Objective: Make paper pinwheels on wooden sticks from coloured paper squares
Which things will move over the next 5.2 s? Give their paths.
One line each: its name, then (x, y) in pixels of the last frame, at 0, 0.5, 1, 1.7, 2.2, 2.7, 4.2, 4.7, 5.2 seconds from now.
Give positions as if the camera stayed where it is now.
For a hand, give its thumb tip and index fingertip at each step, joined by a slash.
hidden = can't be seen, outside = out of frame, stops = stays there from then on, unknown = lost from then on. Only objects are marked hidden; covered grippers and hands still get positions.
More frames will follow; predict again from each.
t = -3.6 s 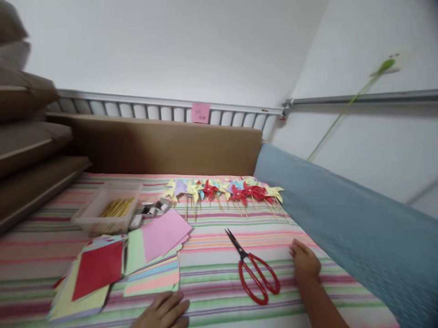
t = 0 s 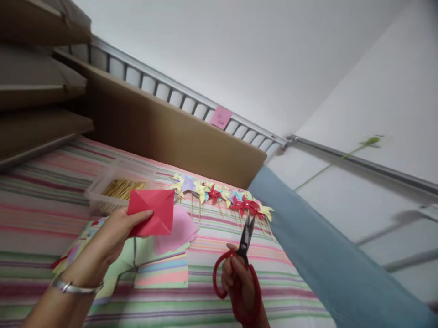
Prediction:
red paper square: (152, 211) (142, 207) (146, 214) (150, 215) (149, 215) (140, 211) (145, 212) (149, 215) (151, 217)
red-handled scissors: (240, 261) (174, 265) (173, 282) (172, 280) (172, 280) (188, 262) (173, 276) (172, 281) (172, 282)
left hand: (158, 214)/(155, 214) (148, 208)/(146, 208) (152, 215)/(150, 215) (153, 216)/(156, 210) (153, 215)/(155, 212) (147, 212)/(148, 211) (150, 214)/(148, 212) (152, 217)/(154, 213) (153, 219)/(155, 213)
right hand: (232, 260)/(228, 245) (169, 264)/(159, 262) (160, 285)/(158, 277) (158, 283)/(156, 275) (157, 283)/(155, 277) (175, 262)/(176, 252) (162, 271)/(158, 267) (157, 281)/(155, 276) (157, 281)/(155, 275)

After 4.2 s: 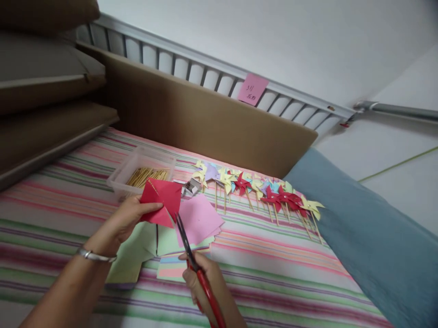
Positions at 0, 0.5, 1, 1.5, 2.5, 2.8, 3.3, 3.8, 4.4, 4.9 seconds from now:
red paper square: (161, 202) (165, 206) (167, 209) (165, 208) (200, 244) (197, 234) (171, 219) (154, 212) (160, 215) (160, 215)
red-handled scissors: (196, 268) (194, 273) (194, 274) (193, 273) (231, 239) (225, 241) (211, 239) (187, 272) stops
left hand: (167, 205)/(165, 202) (168, 209)/(171, 204) (169, 210)/(172, 204) (168, 208)/(170, 203) (199, 234)/(202, 232) (201, 232)/(205, 226) (178, 217)/(177, 212) (159, 210)/(159, 205) (163, 214)/(164, 209) (164, 214)/(164, 210)
right hand: (182, 268)/(179, 259) (177, 278)/(175, 269) (177, 277)/(176, 268) (177, 280)/(176, 272) (218, 238)/(222, 226) (213, 235)/(220, 223) (197, 240)/(201, 228) (172, 279)/(170, 268) (171, 281)/(172, 273) (171, 279)/(171, 274)

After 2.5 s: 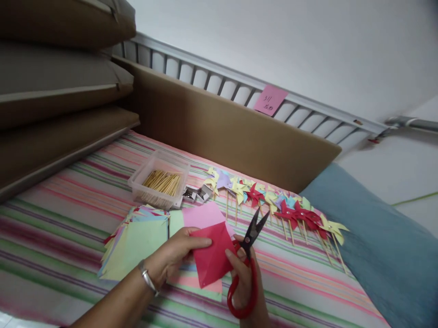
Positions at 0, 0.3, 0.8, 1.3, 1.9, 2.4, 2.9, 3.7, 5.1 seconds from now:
red paper square: (213, 253) (210, 243) (186, 224) (170, 215) (175, 219) (176, 218) (174, 219) (215, 243) (179, 214)
red-handled scissors: (245, 253) (239, 254) (225, 250) (198, 281) (200, 285) (200, 283) (234, 267) (247, 254) (203, 282)
left hand: (214, 243)/(216, 241) (215, 242)/(219, 236) (193, 222)/(191, 218) (175, 214)/(175, 208) (179, 218)/(179, 213) (180, 218)/(179, 214) (177, 220)/(177, 215) (209, 235)/(209, 240) (182, 215)/(183, 212)
right hand: (231, 249)/(235, 238) (226, 246)/(233, 235) (210, 249)/(213, 237) (183, 286)/(181, 274) (182, 288)/(182, 279) (182, 286)/(181, 280) (217, 269)/(217, 255) (232, 250)/(238, 243) (188, 284)/(186, 273)

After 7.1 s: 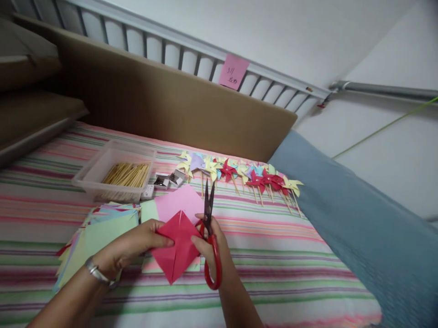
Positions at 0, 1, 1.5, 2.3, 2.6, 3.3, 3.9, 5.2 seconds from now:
red paper square: (177, 246) (141, 209) (141, 210) (142, 209) (141, 209) (141, 209) (140, 209) outside
red-handled scissors: (209, 232) (181, 261) (179, 262) (179, 261) (179, 261) (178, 260) (178, 260) (255, 248)
left hand: (177, 243)/(180, 242) (149, 205)/(147, 202) (147, 206)/(147, 200) (147, 205)/(147, 201) (146, 208)/(146, 202) (145, 208)/(145, 201) (144, 209)/(145, 203) outside/(90, 308)
right hand: (193, 237)/(197, 217) (160, 267)/(161, 255) (159, 270)/(159, 261) (157, 269)/(159, 261) (157, 268)/(159, 261) (157, 268)/(159, 261) (155, 268)/(158, 263) (245, 267)/(238, 249)

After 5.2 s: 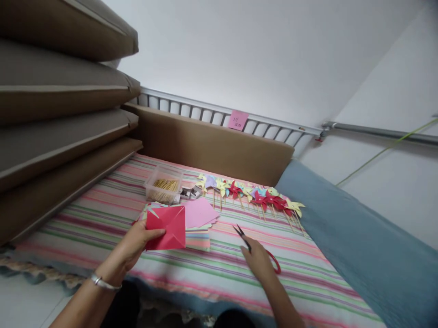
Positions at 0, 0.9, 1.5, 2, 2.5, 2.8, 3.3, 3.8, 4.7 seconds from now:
red paper square: (166, 227) (203, 218) (200, 209) (189, 203) (193, 204) (190, 205) (191, 206) (194, 205) (199, 208)
left hand: (170, 229)/(169, 223) (176, 222)/(172, 221) (198, 208)/(200, 205) (187, 202)/(188, 199) (185, 198)/(187, 197) (192, 202)/(191, 202) (193, 203)/(192, 203) stops
right hand: (240, 246)/(238, 238) (211, 210)/(209, 213) (210, 217)/(201, 214) (203, 207)/(200, 210) (198, 206)/(197, 207) (194, 208)/(194, 208) (196, 207)/(196, 208) (193, 214)/(189, 209) (206, 205)/(205, 207)

